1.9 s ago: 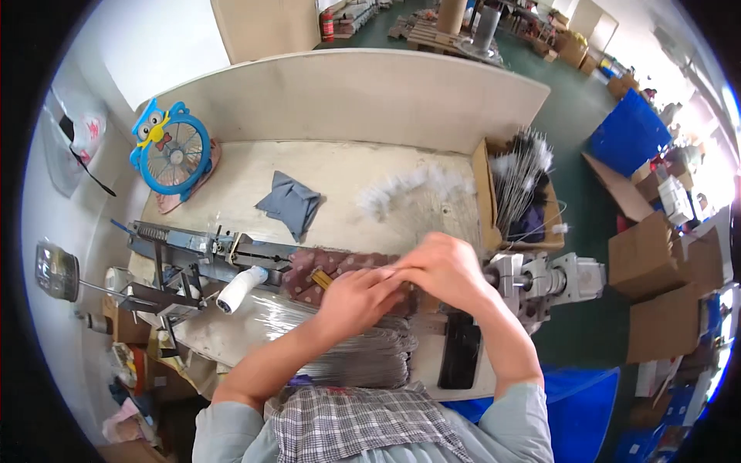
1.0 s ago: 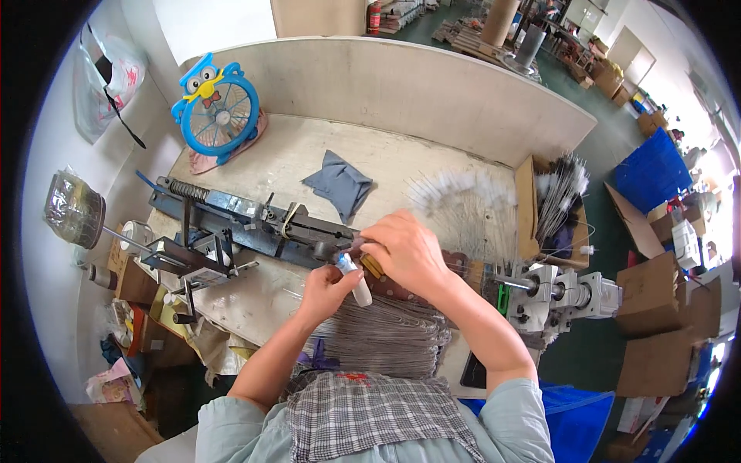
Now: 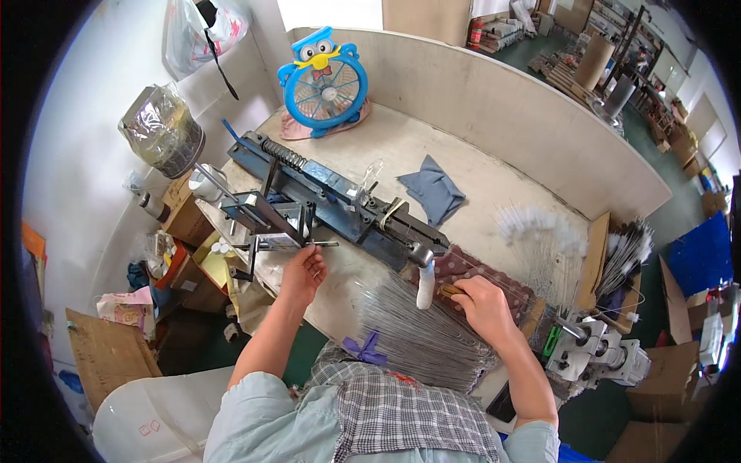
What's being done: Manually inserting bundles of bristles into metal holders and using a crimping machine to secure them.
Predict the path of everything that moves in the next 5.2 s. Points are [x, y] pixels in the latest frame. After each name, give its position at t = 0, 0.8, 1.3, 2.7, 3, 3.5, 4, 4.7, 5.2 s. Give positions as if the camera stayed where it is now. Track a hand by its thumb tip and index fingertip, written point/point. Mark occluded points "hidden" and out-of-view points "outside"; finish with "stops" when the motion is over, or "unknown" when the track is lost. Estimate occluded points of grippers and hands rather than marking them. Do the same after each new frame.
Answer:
small yellow brass tool: [449, 291] [497, 295] [469, 265] [467, 255] [469, 262] [466, 255] [468, 252] [460, 283] [460, 283]
white bristle bundle: hidden [486, 269] [462, 257] [459, 260] [463, 261] [464, 263] [466, 260] [474, 264] [474, 264]
black bristle feeder crank: [242, 275] [242, 275] [242, 275] [242, 275] [242, 275] [242, 275] [242, 275] [242, 275] [228, 268]
left hand: [309, 245]/[315, 250] [474, 275]/[478, 279] [450, 262]/[456, 270] [448, 261]/[454, 258] [459, 265]/[460, 260] [445, 259]/[453, 260] [456, 262]/[458, 259] [424, 261]/[447, 265] [225, 251]/[238, 256]
right hand: [457, 297]/[458, 287] [506, 300]/[510, 289] [474, 260]/[473, 258] [468, 274]/[469, 258] [475, 279]/[479, 264] [470, 277]/[475, 260] [471, 277]/[478, 260] [486, 289]/[489, 278] [473, 338]/[475, 335]

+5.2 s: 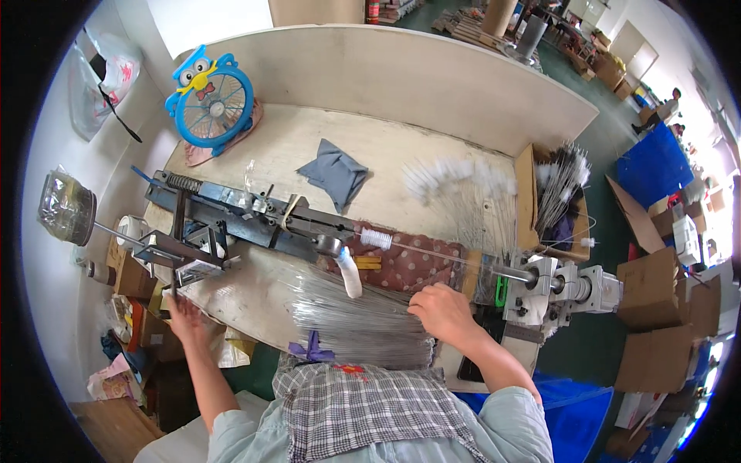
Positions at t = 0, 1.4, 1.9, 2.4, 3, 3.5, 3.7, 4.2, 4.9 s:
white-wrapped clamp lever: [350, 273] [350, 273] [350, 273] [318, 268] [352, 274] [342, 266] [337, 269] stops
small yellow brass tool: [367, 263] [367, 263] [367, 263] [367, 263] [361, 261] [357, 261] [375, 273] [383, 265] [418, 261]
thin metal brush wire: [428, 252] [442, 257] [421, 227] hidden hidden hidden hidden hidden hidden
thin metal brush wire: [391, 296] [507, 171] [449, 234] [437, 254] [445, 255] [419, 248] stops
white bristle bundle: [376, 238] [384, 255] [389, 216] hidden hidden hidden hidden hidden hidden
white bristle bundle: hidden hidden hidden hidden hidden hidden hidden [241, 263] [388, 237]
left hand: [166, 295]/[180, 296] [450, 286]/[450, 281] [444, 246]/[445, 239] [323, 269]/[345, 289] [353, 258]/[347, 274] [350, 274]/[339, 271] [244, 261]/[254, 266] [244, 268]/[248, 271] [383, 245]/[391, 245]
right hand: [413, 309]/[415, 306] [513, 247]/[511, 237] [476, 254]/[476, 249] [355, 237]/[356, 234] [359, 235]/[361, 233] [366, 269]/[363, 252] [377, 277]/[374, 264] [395, 273]/[390, 251] [428, 264]/[427, 250]

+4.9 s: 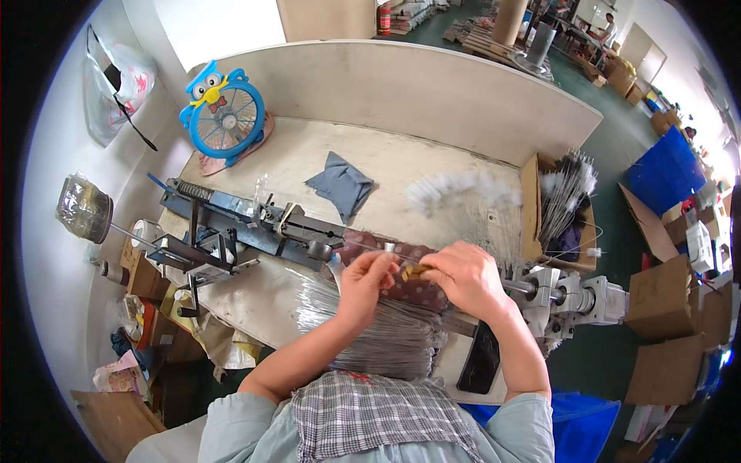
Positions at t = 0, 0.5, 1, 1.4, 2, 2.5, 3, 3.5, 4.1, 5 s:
small yellow brass tool: [415, 271] [375, 242] [371, 248] [369, 241] [370, 241] [368, 241] [372, 240] [371, 247] [370, 257] [370, 257]
white bristle bundle: [389, 248] [363, 243] [362, 244] [357, 244] [372, 250] [366, 246] [369, 245] [375, 248] stops
left hand: [385, 255]/[393, 256] [359, 250]/[370, 257] [344, 247]/[362, 246] [357, 251]/[359, 248] [358, 251]/[363, 249] [353, 250]/[368, 247] [364, 251]/[368, 245] [333, 247]/[362, 247] [308, 275]/[319, 266] [295, 281]/[304, 276]
right hand: [426, 275]/[425, 261] [376, 243]/[378, 239] [367, 257]/[369, 236] [377, 257]/[371, 245] [379, 261]/[374, 242] [374, 258]/[372, 239] [383, 259]/[381, 244] [396, 266]/[401, 255] [419, 301]/[419, 291] [450, 313]/[448, 306]

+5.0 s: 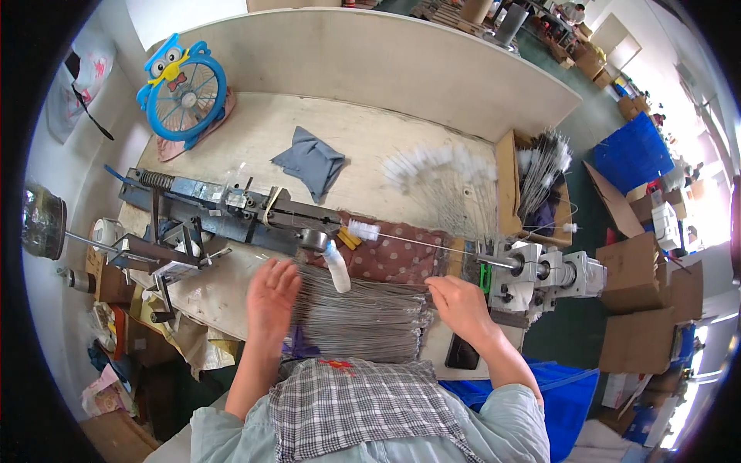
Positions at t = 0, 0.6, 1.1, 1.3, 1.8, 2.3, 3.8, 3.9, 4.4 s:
white-wrapped clamp lever: [337, 269] [337, 269] [337, 269] [337, 269] [272, 257] [330, 268] [313, 269] stops
small yellow brass tool: [348, 238] [348, 238] [348, 238] [348, 238] hidden hidden [387, 232] [394, 239] [341, 214]
thin metal brush wire: [396, 304] [425, 291] [460, 168] [426, 233] [420, 245] [432, 247] [362, 233] stops
white bristle bundle: hidden hidden hidden hidden hidden hidden [362, 245] [383, 240] [339, 221]
left hand: [267, 269]/[275, 263] [268, 256]/[305, 275] [445, 246]/[444, 242] [436, 230]/[444, 216] [281, 256]/[302, 268] [333, 258]/[323, 277] [346, 258]/[352, 259] [376, 245]/[384, 245] [339, 231]/[348, 234]
right hand: [433, 291]/[430, 284] [486, 295]/[483, 280] [481, 232]/[481, 222] [461, 249]/[462, 247] [329, 230]/[332, 226] [337, 227]/[337, 222] [406, 234]/[405, 221] [406, 245]/[405, 232] [359, 220]/[360, 211]

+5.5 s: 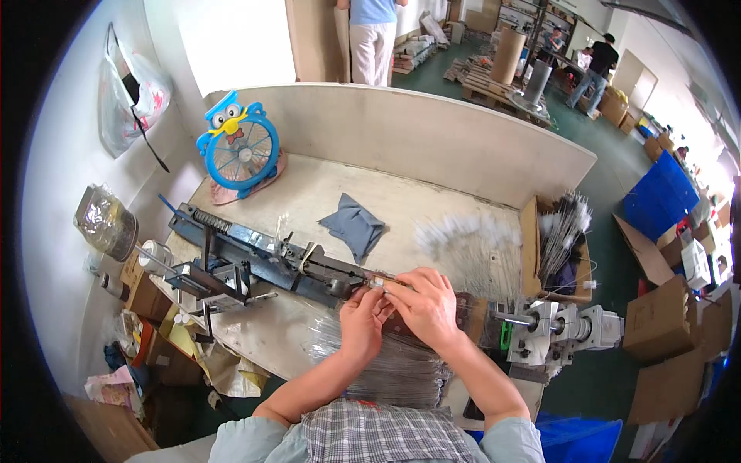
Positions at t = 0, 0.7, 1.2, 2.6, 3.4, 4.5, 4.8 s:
white-wrapped clamp lever: [354, 310] [354, 310] [354, 310] [354, 310] [366, 306] [326, 297] [326, 297]
small yellow brass tool: [389, 279] [381, 277] [384, 280] [387, 295] stops
thin metal brush wire: hidden hidden hidden hidden hidden [419, 293] [446, 305]
white bristle bundle: [377, 282] [382, 285] [385, 285] [397, 289] [397, 289] hidden hidden
black bristle feeder crank: [204, 338] [204, 338] [204, 338] [179, 333] [200, 336] stops
left hand: [377, 288]/[377, 288] [370, 288]/[376, 288] [381, 289]/[382, 283] [176, 318]/[187, 321] [361, 290]/[376, 300] [441, 287]/[443, 278] [351, 321]/[354, 321]
right hand: [393, 296]/[390, 285] [392, 297]/[388, 282] [397, 297]/[396, 280] [412, 361]/[416, 359] [460, 357]/[457, 350] [441, 301]/[441, 294] [368, 285]/[370, 283]

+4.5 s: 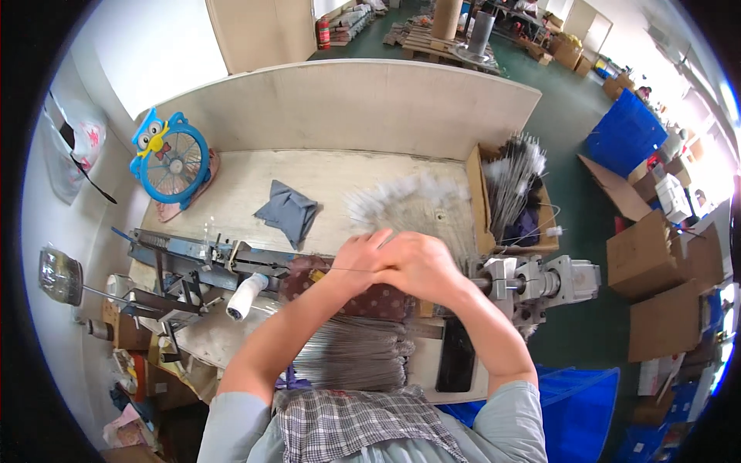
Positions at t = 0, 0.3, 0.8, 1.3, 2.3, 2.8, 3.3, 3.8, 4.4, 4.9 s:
white-wrapped clamp lever: [245, 296] [245, 296] [302, 305] [290, 297] [285, 292] [285, 292] hidden hidden hidden hidden
small yellow brass tool: [317, 275] [317, 276] [317, 276] [318, 276] [344, 269] [344, 276] [322, 272] [318, 271] [312, 262] [315, 263]
thin metal brush wire: [357, 271] [390, 279] [399, 276] [379, 275] [379, 275] hidden hidden hidden hidden hidden
white bristle bundle: hidden hidden hidden hidden [341, 281] [318, 267] [313, 268] [314, 269] [308, 269] [316, 270]
left hand: [384, 260]/[385, 249] [296, 312]/[299, 311] [315, 297]/[305, 312] [312, 307]/[304, 297] [333, 292]/[342, 297] [323, 277]/[332, 278] [307, 274]/[324, 279] [301, 273]/[315, 272] [311, 276]/[314, 270] [318, 276]/[319, 268]
right hand: [376, 278]/[376, 270] [302, 273]/[305, 270] [307, 270]/[310, 267] [324, 284]/[320, 271] [362, 273]/[362, 262] [358, 279]/[359, 267] [324, 268]/[327, 263] [320, 278]/[318, 259] [327, 281]/[319, 266] [334, 281]/[329, 267]

